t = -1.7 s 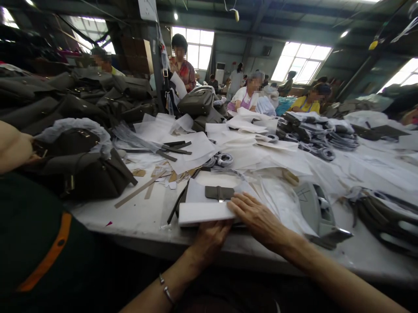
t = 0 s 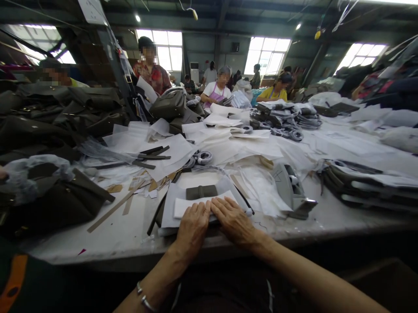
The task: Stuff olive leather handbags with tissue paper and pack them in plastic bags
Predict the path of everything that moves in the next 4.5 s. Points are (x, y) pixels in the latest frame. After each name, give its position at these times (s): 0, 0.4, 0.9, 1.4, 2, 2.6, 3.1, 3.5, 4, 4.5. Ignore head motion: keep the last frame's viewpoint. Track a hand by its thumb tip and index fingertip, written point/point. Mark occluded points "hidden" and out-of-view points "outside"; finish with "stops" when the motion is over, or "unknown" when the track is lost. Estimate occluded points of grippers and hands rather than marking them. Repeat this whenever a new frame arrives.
olive handbag with white liner sheet: (202, 203) (201, 204) (200, 206) (191, 208) (194, 203) (193, 202) (190, 201) stops
white foam pad: (204, 206) (202, 208) (199, 208) (191, 212) (194, 206) (194, 205) (191, 201) stops
translucent wrapping strip: hidden hidden hidden hidden hidden hidden (263, 199) (266, 185) (271, 189) (258, 198)
left hand: (200, 214)/(208, 202) (203, 221)/(212, 206) (203, 219)/(210, 206) (194, 226)/(204, 215) (196, 221)/(206, 210) (195, 222)/(205, 209) (188, 217)/(199, 201) stops
right hand: (219, 217)/(208, 206) (218, 218)/(211, 206) (217, 217)/(205, 203) (218, 215)/(210, 202) (243, 183)/(241, 185) (253, 191)/(252, 192) (252, 192)/(249, 193) (271, 156)/(268, 157) (276, 167)/(278, 165) (271, 195)/(269, 194)

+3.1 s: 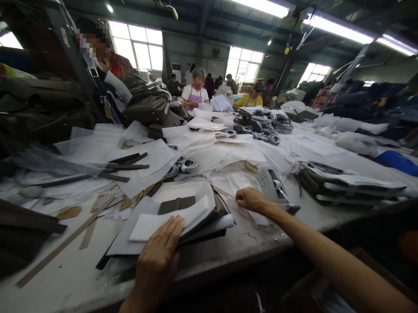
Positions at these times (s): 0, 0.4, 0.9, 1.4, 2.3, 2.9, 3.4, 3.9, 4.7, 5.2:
olive handbag with white liner sheet: (173, 222) (173, 222) (173, 223) (172, 222) (172, 222) (169, 216) (155, 211) (156, 209) (170, 209) (172, 208)
white foam pad: (175, 222) (173, 222) (173, 222) (171, 222) (160, 221) (140, 225) (115, 229) (116, 228) (131, 226) (131, 226)
translucent wrapping strip: (251, 207) (255, 193) (260, 197) (248, 208) (236, 215) (231, 202) (209, 221) (218, 236) (212, 243) (219, 249)
left hand: (171, 243)/(184, 222) (171, 245)/(184, 222) (173, 244)/(185, 223) (171, 243)/(184, 221) (166, 237)/(173, 214) (164, 233)/(160, 212) (149, 227)/(140, 216) (151, 227)/(140, 213) (162, 228)/(155, 208) (163, 229)/(157, 209)
right hand: (241, 201)/(237, 201) (258, 163)/(256, 163) (264, 174)/(265, 172) (261, 205)/(259, 203) (238, 184)/(240, 180) (229, 187)/(227, 189) (210, 217)/(200, 200) (210, 209)/(206, 193) (208, 226)/(204, 222) unknown

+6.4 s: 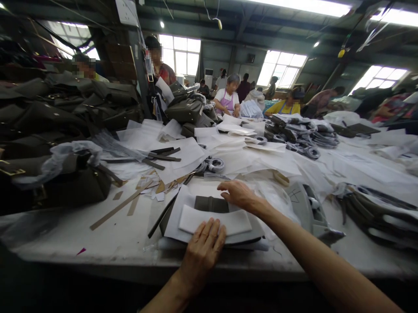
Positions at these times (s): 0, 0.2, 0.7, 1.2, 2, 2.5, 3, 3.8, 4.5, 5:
olive handbag with white liner sheet: (212, 217) (212, 218) (214, 217) (214, 219) (216, 219) (216, 219) (217, 220) (210, 214) (209, 209) (204, 203)
white foam pad: (215, 222) (216, 223) (216, 221) (217, 223) (218, 223) (218, 223) (220, 225) (212, 217) (212, 210) (206, 205)
translucent wrapping strip: (225, 193) (219, 192) (219, 196) (221, 198) (255, 277) (255, 279) (234, 273) (232, 213) (230, 213) (224, 206)
left hand: (218, 243)/(226, 229) (219, 243)/(226, 229) (218, 242)/(226, 228) (220, 244)/(227, 231) (220, 244)/(228, 230) (220, 244)/(228, 231) (223, 244)/(230, 231) (220, 238)/(229, 224) (212, 228)/(222, 217) (207, 220)/(216, 211)
right hand: (224, 196)/(217, 192) (221, 197)/(215, 194) (215, 197)/(215, 196) (212, 198)/(215, 197) (219, 202)/(214, 193) (220, 198)/(212, 193) (223, 188)/(219, 184) (235, 218)/(221, 220) (228, 264)/(224, 262) (233, 283)/(237, 291)

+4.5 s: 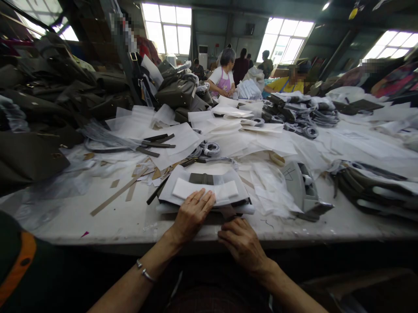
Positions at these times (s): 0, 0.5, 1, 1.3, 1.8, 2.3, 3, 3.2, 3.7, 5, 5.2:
translucent wrapping strip: (223, 193) (217, 186) (217, 181) (217, 181) (219, 189) stops
left hand: (206, 207)/(215, 197) (201, 201)/(209, 192) (203, 205)/(211, 195) (207, 208)/(216, 196) (207, 206)/(216, 198) (208, 207)/(214, 204) (208, 207)/(215, 203) (211, 211)/(215, 200) (211, 198)/(213, 197) (220, 209)/(222, 198) (221, 210)/(222, 198)
right hand: (221, 236)/(218, 235) (225, 252)/(229, 258) (217, 196)/(211, 193) (218, 199)/(211, 196) (231, 252)/(225, 242) (229, 236)/(217, 236) (213, 214)/(207, 218) (210, 194)/(210, 199) (214, 192)/(216, 197) (320, 190)/(320, 199) (310, 185)/(315, 193)

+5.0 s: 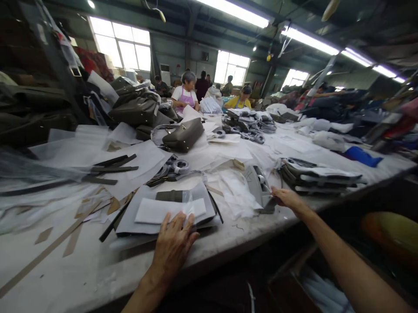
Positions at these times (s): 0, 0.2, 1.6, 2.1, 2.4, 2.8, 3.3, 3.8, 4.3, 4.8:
olive handbag with white liner sheet: (168, 210) (168, 210) (172, 210) (169, 211) (170, 212) (171, 212) (166, 214) (178, 217) (185, 217) (184, 215)
white foam pad: (171, 211) (170, 211) (173, 211) (174, 212) (175, 212) (175, 213) (168, 213) (189, 214) stops
translucent wrapping strip: (188, 206) (191, 205) (188, 206) (178, 205) (178, 214) (177, 208) (170, 202) (183, 219) stops
piece of clear tape: hidden hidden (280, 202) (207, 217) (187, 214) (188, 213) hidden hidden hidden hidden
left hand: (194, 228)/(194, 216) (194, 229)/(194, 216) (195, 230)/(195, 216) (197, 237)/(195, 216) (197, 237)/(195, 216) (197, 235)/(195, 217) (194, 235)/(193, 215) (158, 230)/(160, 217) (148, 240)/(158, 234) (139, 249)/(155, 243)
right hand: (272, 187)/(274, 195) (265, 185)/(269, 190) (279, 209)/(285, 211) (208, 216)/(212, 216) (190, 213)/(188, 213) (187, 206)/(183, 198) (187, 209)/(187, 212) (167, 232)/(161, 218) (171, 226)/(166, 215) (167, 253)/(161, 225)

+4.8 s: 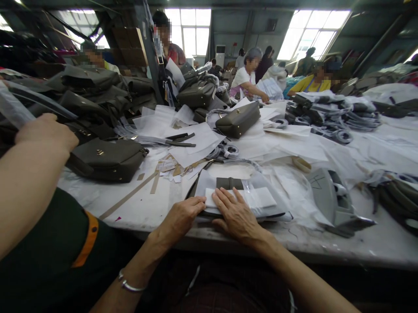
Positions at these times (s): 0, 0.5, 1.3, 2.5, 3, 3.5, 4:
olive handbag with white liner sheet: (234, 195) (234, 196) (233, 197) (220, 202) (221, 201) (221, 202) (223, 197)
white foam pad: (240, 198) (240, 199) (239, 199) (226, 206) (226, 205) (226, 205) (237, 197)
translucent wrapping strip: hidden hidden hidden (297, 206) (292, 208) (302, 197) (216, 266)
left hand: (197, 208)/(208, 208) (204, 217)/(208, 209) (205, 215)/(213, 202) (185, 218)/(203, 209) (188, 218)/(203, 207) (188, 217)/(204, 208) (200, 211)/(208, 203)
right hand: (215, 220)/(212, 196) (217, 221)/(213, 196) (221, 213)/(214, 198) (286, 177)/(281, 178) (293, 207)/(289, 207) (309, 194)/(309, 201) (199, 216)/(199, 213)

